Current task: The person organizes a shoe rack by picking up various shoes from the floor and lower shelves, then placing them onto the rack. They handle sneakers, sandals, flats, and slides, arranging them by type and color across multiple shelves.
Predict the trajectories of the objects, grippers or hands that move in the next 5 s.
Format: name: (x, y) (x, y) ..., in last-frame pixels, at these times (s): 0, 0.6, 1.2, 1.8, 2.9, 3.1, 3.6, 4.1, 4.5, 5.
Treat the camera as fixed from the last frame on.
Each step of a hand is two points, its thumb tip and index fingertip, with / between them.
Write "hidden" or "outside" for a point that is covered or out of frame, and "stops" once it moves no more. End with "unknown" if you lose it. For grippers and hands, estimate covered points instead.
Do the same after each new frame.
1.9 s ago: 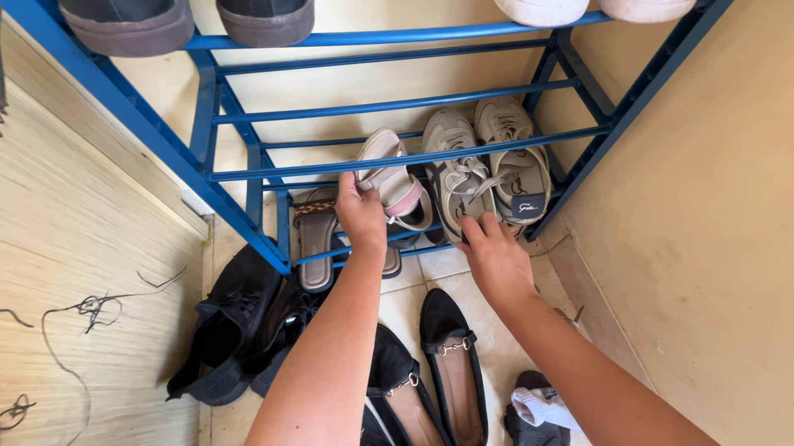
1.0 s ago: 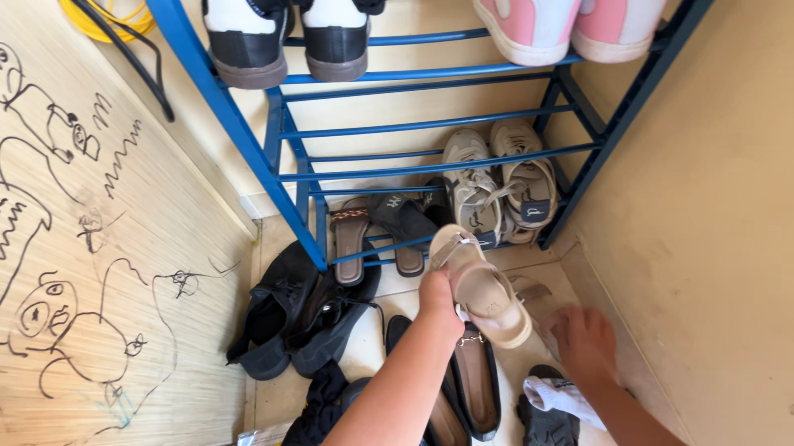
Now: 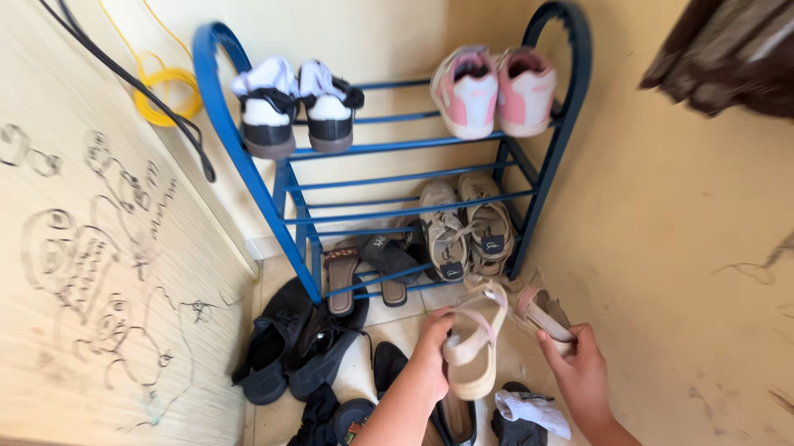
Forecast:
beige sandal with pink strap: (475, 339) (460, 291) (473, 391) (478, 352) (478, 296) (477, 289) (471, 262) (496, 234) (495, 230) (419, 122)
beige sandal with pink strap: (546, 316) (561, 244) (449, 266) (462, 268) (543, 354) (531, 350) (504, 325) (503, 313) (505, 317) (545, 157)
left hand: (453, 316)/(455, 307) (467, 281)/(417, 257) (442, 295)/(406, 246) (450, 268)/(438, 256) (465, 272)/(464, 250) (459, 256)/(473, 241) (436, 221)/(425, 215) (474, 271)/(467, 261) (485, 264)/(453, 274) (425, 198)/(425, 174)
right hand: (543, 336)/(566, 341) (526, 330)/(558, 339) (535, 277)/(511, 251) (524, 310)/(524, 294) (523, 273)/(502, 270) (502, 268)/(491, 255) (499, 248)/(499, 258) (511, 222)/(502, 237) (512, 227)/(511, 226) (538, 192)/(574, 112)

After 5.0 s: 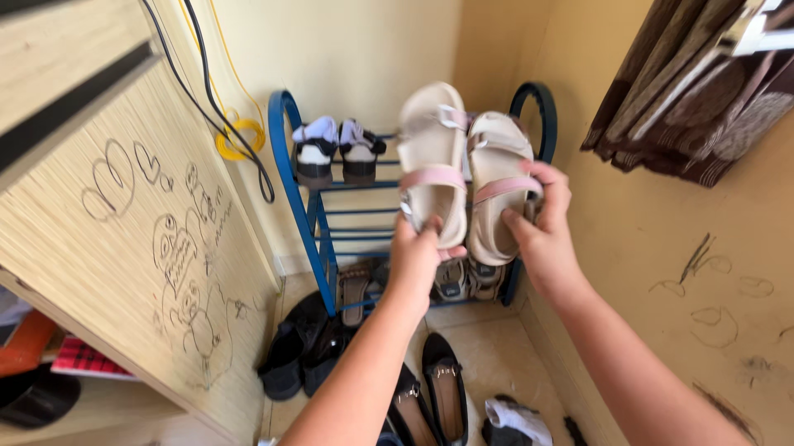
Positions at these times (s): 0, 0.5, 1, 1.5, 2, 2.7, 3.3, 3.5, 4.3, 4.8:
beige sandal with pink strap: (433, 165) (384, 37) (381, 131) (399, 145) (406, 145) (403, 150) (400, 143) stops
beige sandal with pink strap: (499, 186) (537, 31) (427, 145) (430, 169) stops
cream sneaker with navy stripes: (449, 280) (449, 280) (449, 280) (449, 280) (449, 280) (449, 280) (449, 280) (449, 280) (452, 261) (446, 253)
cream sneaker with navy stripes: (485, 280) (485, 280) (485, 280) (485, 280) (485, 280) (485, 280) (485, 280) (485, 280) (487, 245) (485, 244)
left hand: (433, 214)/(433, 199) (377, 57)/(367, 66) (369, 129)/(363, 132) (390, 141)/(386, 142) (394, 141)/(385, 137) (375, 151)/(373, 139) (402, 216)/(401, 209) (424, 246)/(430, 235) (458, 303)/(453, 284) (453, 282)/(451, 270)
right hand: (505, 211)/(525, 164) (546, 55)/(538, 44) (449, 141)/(449, 131) (441, 152)/(440, 143) (418, 124)/(418, 123) (414, 138)/(422, 131) (432, 220)/(430, 215) (450, 265)/(436, 255) (475, 274)/(465, 258) (473, 265)/(465, 258)

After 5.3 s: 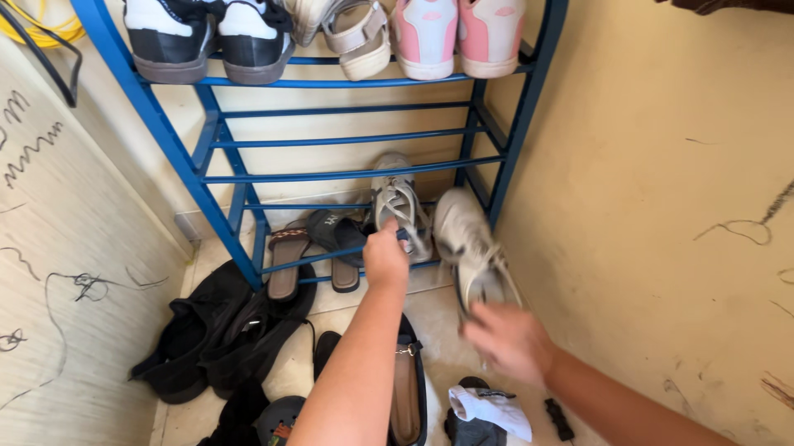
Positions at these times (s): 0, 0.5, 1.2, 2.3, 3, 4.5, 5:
cream sneaker with navy stripes: (397, 206) (394, 209) (379, 329) (370, 325) stops
cream sneaker with navy stripes: (476, 260) (465, 332) (462, 317) stops
blue shoe rack: (354, 155) (354, 155) (354, 155) (360, 176) (360, 170) (351, 166) (351, 169)
left hand: (401, 241)/(397, 225) (397, 242)/(393, 226) (343, 382)/(345, 364) (299, 289)/(298, 291) (225, 217)/(214, 226) (224, 217)/(205, 227) (227, 217)/(206, 225)
right hand: (479, 341)/(472, 334) (489, 386)/(474, 379) (448, 257)/(443, 261) (410, 200)/(410, 201) (424, 191)/(422, 192) (419, 201)/(440, 201) (432, 188)/(425, 186)

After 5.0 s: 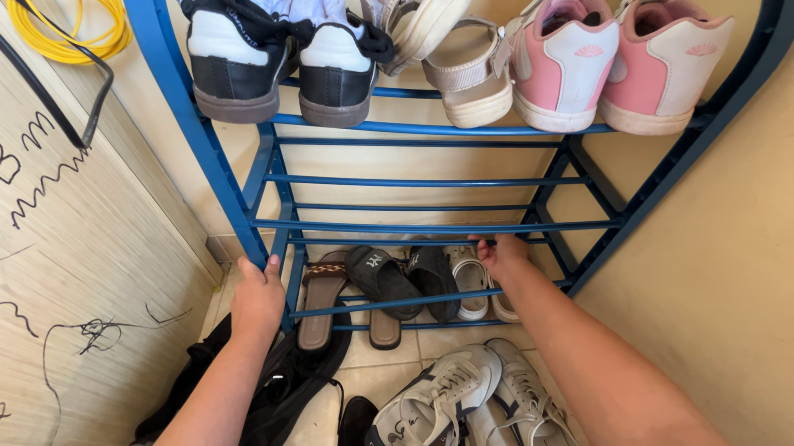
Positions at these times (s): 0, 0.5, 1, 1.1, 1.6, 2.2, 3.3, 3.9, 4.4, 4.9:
cream sneaker with navy stripes: (437, 396) (437, 396) (437, 396) (437, 396) (437, 396) (437, 396) (437, 396) (437, 396) (437, 396) (423, 433)
blue shoe rack: (428, 217) (438, 216) (438, 215) (439, 219) (438, 221) (445, 220) (442, 220) (445, 215) (447, 225) (439, 220)
left hand: (274, 256)/(249, 259) (284, 275)/(274, 274) (291, 274)/(279, 271) (289, 273)/(276, 271) (289, 273)/(281, 272) (271, 294)/(280, 277) (277, 305)/(294, 277) (279, 297)/(272, 272) (289, 298)/(279, 273) (286, 300)/(256, 263)
right hand: (498, 229)/(489, 227) (516, 230)/(504, 230) (330, 326)/(319, 298) (329, 318)/(315, 294) (328, 310)/(310, 303) (324, 290)/(316, 283) (312, 284)/(316, 296) (430, 289)/(393, 271) (420, 299)/(395, 272) (436, 413)/(422, 384)

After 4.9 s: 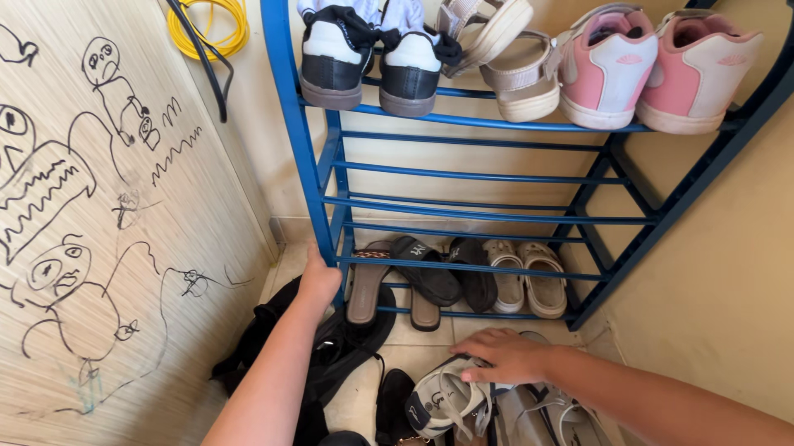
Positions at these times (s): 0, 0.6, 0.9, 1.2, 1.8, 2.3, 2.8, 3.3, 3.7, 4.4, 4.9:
cream sneaker with navy stripes: (452, 396) (470, 379) stops
black slide with white logo: (426, 269) (426, 261) (422, 260) (418, 266) (472, 332) (348, 380) stops
black slide with white logo: (473, 273) (470, 264) (466, 265) (462, 271) (466, 270) (466, 270) (464, 270) (462, 268) (460, 271) (449, 266) (458, 265)
brown sandal with braided strap: (366, 282) (366, 282) (366, 282) (366, 282) (366, 282) (366, 282) (366, 282) (375, 266) (377, 267) (369, 270) (366, 268)
brown sandal with braided strap: (424, 310) (424, 310) (424, 310) (424, 310) (424, 310) (424, 310) (424, 310) (432, 239) (426, 234) (418, 244) (409, 265)
left hand: (336, 271)/(312, 238) (441, 293)/(417, 296) (432, 273)/(415, 289) (404, 278)/(393, 285) (448, 339)/(452, 354) (411, 295)/(402, 290) (410, 272)/(389, 266) (407, 260)/(390, 260) (398, 252)/(389, 252) (393, 251)/(384, 251) (426, 262)/(404, 253)
right hand: (466, 374)/(453, 351) (475, 286)/(493, 283) (468, 290)/(483, 288) (471, 290)/(473, 299) (475, 322)/(473, 321) (440, 345)/(430, 347) (475, 293)/(487, 276) (475, 292)/(481, 280) (475, 297)/(479, 285) (459, 274)/(458, 261) (473, 266)/(472, 253)

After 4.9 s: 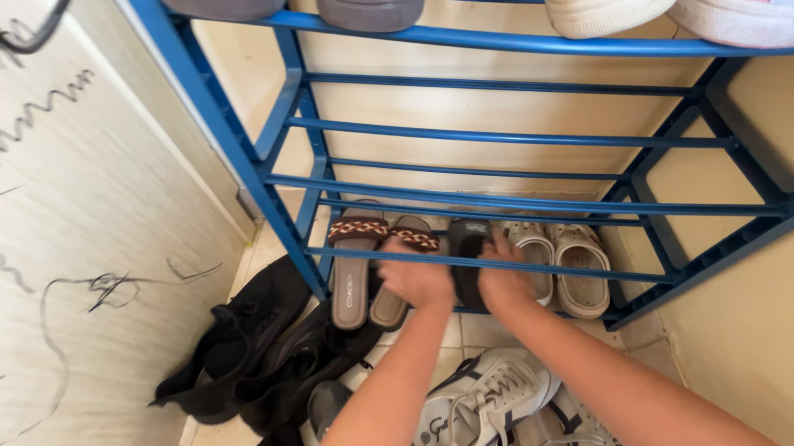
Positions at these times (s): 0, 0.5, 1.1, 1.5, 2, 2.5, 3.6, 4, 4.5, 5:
cream sneaker with navy stripes: (484, 396) (484, 396) (484, 396) (484, 396) (484, 396) (484, 396) (478, 393) (461, 375) (506, 409) (517, 409)
cream sneaker with navy stripes: (577, 424) (577, 424) (577, 424) (577, 424) (577, 424) (577, 424) (597, 431) (642, 423) (594, 425) outside
black slide with white logo: (330, 406) (355, 432) outside (357, 437) (432, 313) (435, 252) (422, 265) stops
brown sandal with braided strap: (401, 270) (389, 281) stops
left hand: (428, 256)/(400, 245) (439, 292)/(445, 284) outside/(359, 414) (389, 396)/(391, 351) (413, 338)/(389, 319) (419, 285)/(407, 257) (444, 394)/(432, 387) (448, 409)/(468, 415) outside/(499, 442) outside/(462, 426)
right hand: (489, 263)/(489, 244) (486, 286)/(482, 259) (409, 385)/(404, 385) (375, 433)/(377, 413) (458, 306)/(463, 299) (456, 273)/(468, 238) outside outside outside outside/(626, 430)

